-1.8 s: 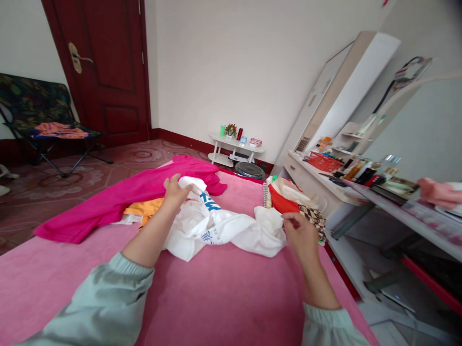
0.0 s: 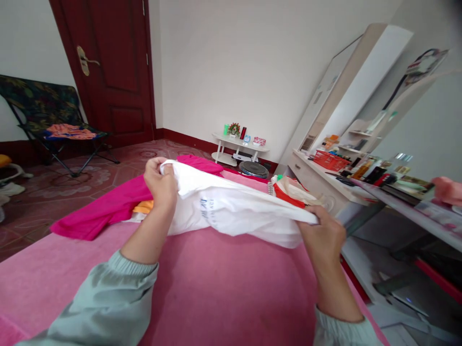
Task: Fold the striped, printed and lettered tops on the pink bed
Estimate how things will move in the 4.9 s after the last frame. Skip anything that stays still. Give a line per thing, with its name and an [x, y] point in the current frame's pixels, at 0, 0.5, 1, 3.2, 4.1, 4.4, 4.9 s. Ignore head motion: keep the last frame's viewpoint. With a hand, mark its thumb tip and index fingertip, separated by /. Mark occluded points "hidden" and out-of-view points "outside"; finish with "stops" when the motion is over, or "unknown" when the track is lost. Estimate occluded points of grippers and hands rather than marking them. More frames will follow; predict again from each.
white T-shirt with blue lettering: [231, 210] [236, 254] [237, 251] hidden [177, 187] [163, 184] [149, 195]
right hand: [298, 213]/[301, 213] [268, 252]/[263, 242] [275, 226]/[273, 228] [244, 244]/[239, 226] [231, 257]/[224, 244] [230, 256]/[223, 246] [230, 257]/[221, 251]

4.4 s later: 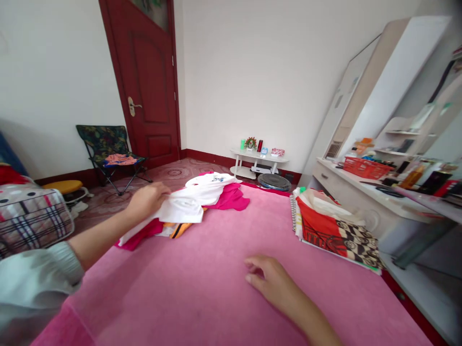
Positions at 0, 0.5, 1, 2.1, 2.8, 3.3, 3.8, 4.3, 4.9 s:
white T-shirt with blue lettering: [186, 202] [159, 217] stops
red and brown patterned top: [334, 231] [334, 231] [334, 231] [263, 226] [279, 225] [169, 188] [202, 195] [195, 199] [179, 230]
left hand: [166, 199]/[169, 199] [234, 225]/[237, 222] [250, 239]/[256, 238] [233, 196]/[236, 190] [226, 233]/[229, 228] [152, 128]/[154, 120] [225, 199]/[217, 187] [195, 211]/[203, 213] [199, 183]/[192, 179]
right hand: [251, 277]/[243, 265] [250, 278]/[241, 270] [279, 240]/[273, 235] [243, 273]/[236, 272] [301, 251]/[300, 247] [292, 252]/[290, 250] [289, 253]/[287, 251] stops

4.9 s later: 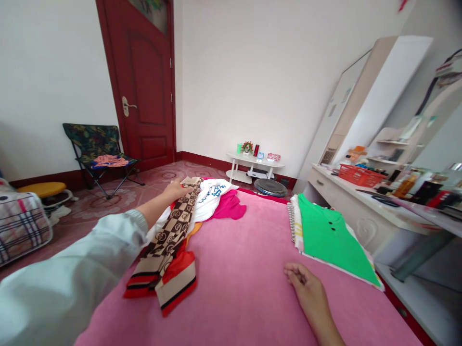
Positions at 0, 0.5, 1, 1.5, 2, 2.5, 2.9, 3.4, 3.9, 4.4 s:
red and brown patterned top: [170, 242] [175, 244] [205, 213] [194, 223] [191, 219] [173, 232] stops
green top: [332, 238] [332, 238] [332, 238] [332, 238] [332, 238] [332, 238] [332, 238] [324, 234] [280, 235] [267, 242]
left hand: [194, 190]/[187, 185] [182, 189]/[180, 190] [220, 197]/[216, 186] [211, 232]/[208, 211] [208, 268]/[205, 262] [203, 284]/[199, 285] [261, 258]/[260, 241] [259, 253]/[259, 240] [256, 236]/[253, 221] [254, 265]/[260, 263]
right hand: [288, 270]/[285, 268] [286, 269]/[284, 268] [286, 270]/[284, 269] [287, 270]/[283, 267] [287, 270]/[283, 268] [287, 270]/[283, 267] [287, 271]/[282, 265] [330, 233]/[338, 233] [279, 271]/[278, 272] [272, 238]/[272, 233]

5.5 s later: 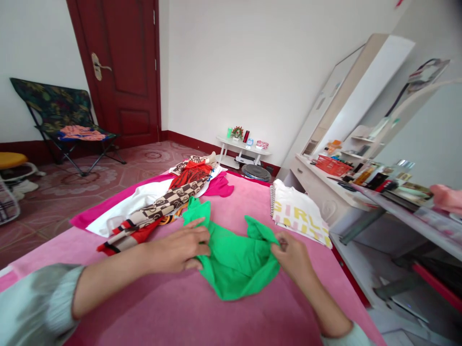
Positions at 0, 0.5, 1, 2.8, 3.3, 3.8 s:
green top: [232, 258] [231, 261] [232, 247] [165, 190] [166, 194] [166, 194]
white top with pastel letters: [300, 213] [300, 213] [300, 213] [300, 213] [291, 211] [230, 240]
left hand: [206, 262]/[209, 257] [188, 277]/[186, 277] [183, 272]/[194, 261] [183, 180]/[179, 168] [189, 202]/[186, 186] [214, 212]/[221, 194]
right hand: [277, 248]/[278, 249] [264, 283]/[258, 275] [270, 201]/[267, 200] [262, 172]/[271, 162] [298, 206]/[304, 209] [252, 322]/[246, 327]

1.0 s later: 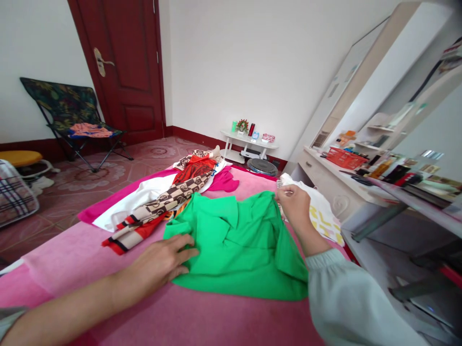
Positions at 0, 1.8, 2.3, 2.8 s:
green top: [237, 245] [165, 185] [166, 190] [166, 190]
white top with pastel letters: [319, 213] [319, 213] [300, 206] [235, 237]
left hand: [188, 269]/[198, 258] [185, 175]/[182, 162] [193, 198]/[189, 182] [218, 208]/[224, 190]
right hand: [277, 197]/[274, 195] [269, 165]/[278, 155] [307, 201]/[314, 204] [259, 326]/[252, 331]

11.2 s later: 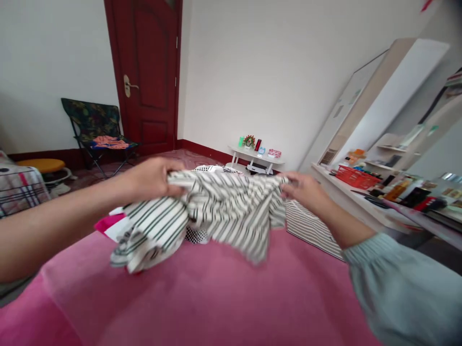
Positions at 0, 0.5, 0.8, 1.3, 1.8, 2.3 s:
white shirt with dark stripes: [213, 207] [183, 186] stops
striped round-neck top: [312, 229] [312, 229] [305, 221] [254, 298] [259, 303] [244, 244]
left hand: [185, 196]/[189, 187] [200, 206]/[197, 190] [200, 204]/[197, 189] [200, 207]/[203, 196] [223, 337]/[233, 311] [175, 220]/[180, 221]

